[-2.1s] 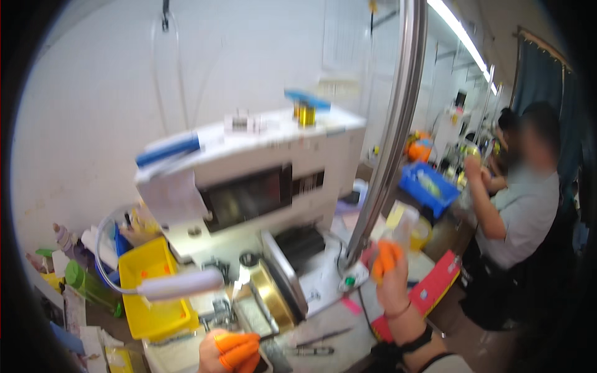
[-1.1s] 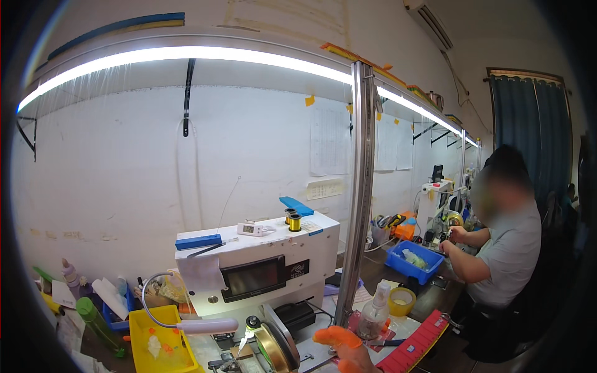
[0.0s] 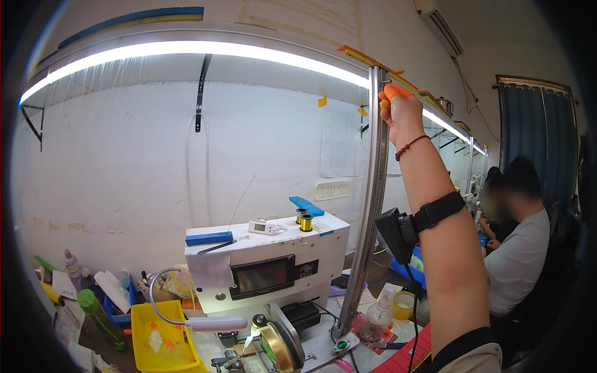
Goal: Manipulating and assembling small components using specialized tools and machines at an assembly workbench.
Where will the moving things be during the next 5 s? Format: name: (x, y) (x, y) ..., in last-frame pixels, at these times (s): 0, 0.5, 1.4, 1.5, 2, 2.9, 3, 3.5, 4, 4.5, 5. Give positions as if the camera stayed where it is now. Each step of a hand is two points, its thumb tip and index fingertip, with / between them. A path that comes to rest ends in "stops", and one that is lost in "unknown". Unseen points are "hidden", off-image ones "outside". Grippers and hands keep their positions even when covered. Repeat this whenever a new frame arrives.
left hand: outside outside outside outside outside outside outside outside (263, 362)/(259, 346) (282, 343)/(291, 338) outside
right hand: (388, 93)/(388, 86) (392, 86)/(392, 88) (397, 82)/(395, 84) (398, 81)/(395, 83) (390, 85)/(390, 81) (387, 278)/(377, 273) (386, 286)/(378, 282) (365, 311)/(362, 310) (336, 336)/(334, 331) (298, 341)/(291, 333) (315, 340)/(308, 333)

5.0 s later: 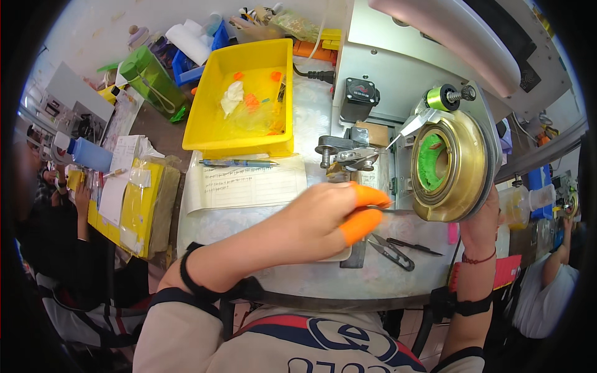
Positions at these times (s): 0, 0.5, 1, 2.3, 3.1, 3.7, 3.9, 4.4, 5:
thin wooden stick: hidden (369, 208) (369, 208) (369, 208) (369, 208) (377, 183) (378, 199) (400, 215) (374, 185)
left hand: (374, 214)/(382, 199) (302, 144)/(309, 129) (298, 163)/(307, 142) (337, 277)/(359, 275) (373, 136)/(386, 126) (346, 306)/(355, 303) (345, 297)/(355, 288) (347, 281)/(356, 274) (345, 285)/(353, 279)
right hand: (469, 184)/(467, 166) (472, 190)/(471, 171) (357, 274)/(379, 227) (394, 196)/(369, 177) (372, 167)/(371, 148) (375, 248)/(370, 229) (380, 257)/(383, 241) (414, 310)/(423, 311) (364, 255)/(360, 231)

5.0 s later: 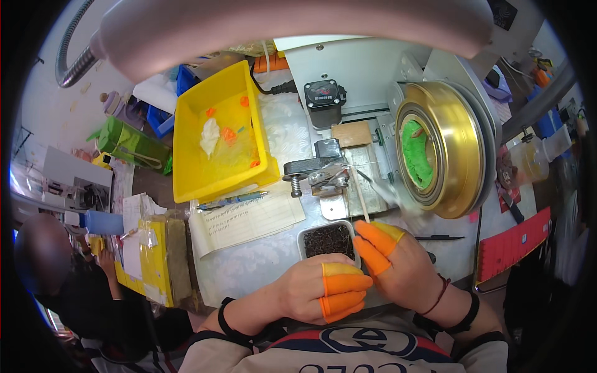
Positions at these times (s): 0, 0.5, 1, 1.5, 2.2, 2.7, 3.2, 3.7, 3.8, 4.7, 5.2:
metal thread snips: (399, 248) (392, 244) (394, 251) (393, 251) (394, 253) (394, 251) (395, 252) (392, 252) (392, 252) (366, 247) (370, 211)
thin wooden stick: (360, 194) (356, 225) stops
left hand: (359, 300)/(363, 294) (257, 365)/(273, 348) (254, 175)/(264, 172) (179, 166)/(176, 145) (307, 188)/(312, 169) (305, 186)/(310, 169) (308, 187)/(313, 169) (303, 230)/(298, 221) (295, 222)/(291, 213) (320, 177)/(328, 173) (326, 189)/(327, 180)
right hand: (373, 263)/(363, 241) (403, 271)/(398, 253) (410, 264)/(402, 252) (410, 262)/(403, 251) (407, 262)/(402, 250) (407, 262)/(402, 250) (407, 262)/(403, 249) (405, 262)/(401, 250) (405, 262)/(403, 251) (378, 242)/(342, 242) (391, 181)/(340, 215)

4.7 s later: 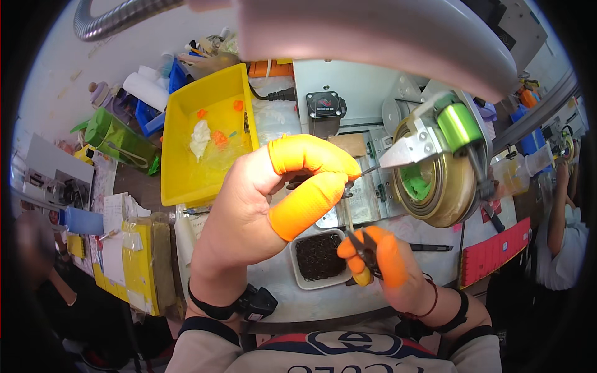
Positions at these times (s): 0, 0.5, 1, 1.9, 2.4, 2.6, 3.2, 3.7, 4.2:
metal thread snips: (366, 254) (367, 220) (366, 218) (397, 275) (396, 276) (394, 277) (387, 274) (398, 177) (403, 201)
left hand: (335, 186)/(342, 183) (343, 198)/(342, 189) (344, 235)/(331, 225) (169, 78)/(174, 66) (177, 98)/(188, 90) (148, 86)/(160, 75) (272, 172)/(283, 162) (303, 171)/(304, 163) (351, 204)/(354, 190)
right hand: (380, 248)/(342, 250) (389, 193)/(340, 224) (376, 193)/(345, 221) (398, 281)/(390, 272) (394, 284)/(389, 274) (389, 286)/(387, 275) (353, 284)/(352, 260) (368, 170)/(360, 171) (372, 194)/(362, 192)

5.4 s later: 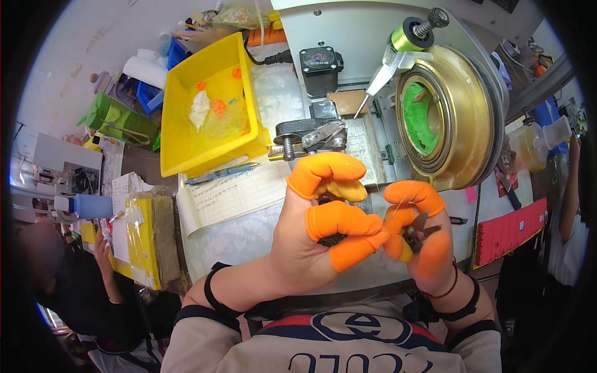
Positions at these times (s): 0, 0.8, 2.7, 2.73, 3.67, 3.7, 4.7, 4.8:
metal thread snips: (416, 233) (391, 221) (406, 228) stops
black utility knife: (457, 220) (457, 220) (457, 220) (457, 220) (457, 220) (457, 220) (430, 213) (455, 213)
left hand: (375, 237)/(371, 231) (381, 243)/(376, 228) (367, 238)/(384, 226) (369, 245)/(382, 224) (349, 219)/(355, 222) (350, 218)/(354, 221) (372, 211)/(374, 208) (371, 212)/(373, 209)
right hand: (416, 236)/(388, 196) (393, 219)/(375, 209) (538, 305)/(523, 276) (538, 304)/(523, 276) unknown

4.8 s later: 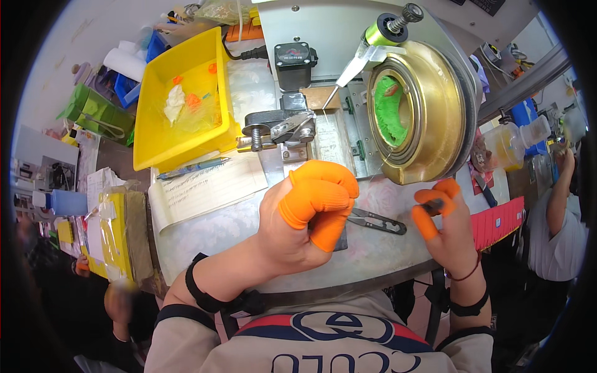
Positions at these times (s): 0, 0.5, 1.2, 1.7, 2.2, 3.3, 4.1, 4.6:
black utility knife: (432, 206) (488, 215) (469, 234) (483, 255) (411, 214) (411, 214) (411, 214) hidden
left hand: (345, 203)/(346, 198) (347, 212)/(363, 210) (352, 217)/(362, 192) (358, 221)/(370, 192) (362, 174)/(377, 159) (379, 119)/(395, 99) (405, 236)/(429, 184) (411, 225)/(419, 208)
right hand: (419, 213)/(421, 198) (508, 252)/(500, 171) (408, 284)/(446, 196) (411, 286)/(448, 208) (446, 182)/(451, 165) (414, 122)/(399, 103) (456, 213)/(459, 198) (432, 235)/(439, 219)

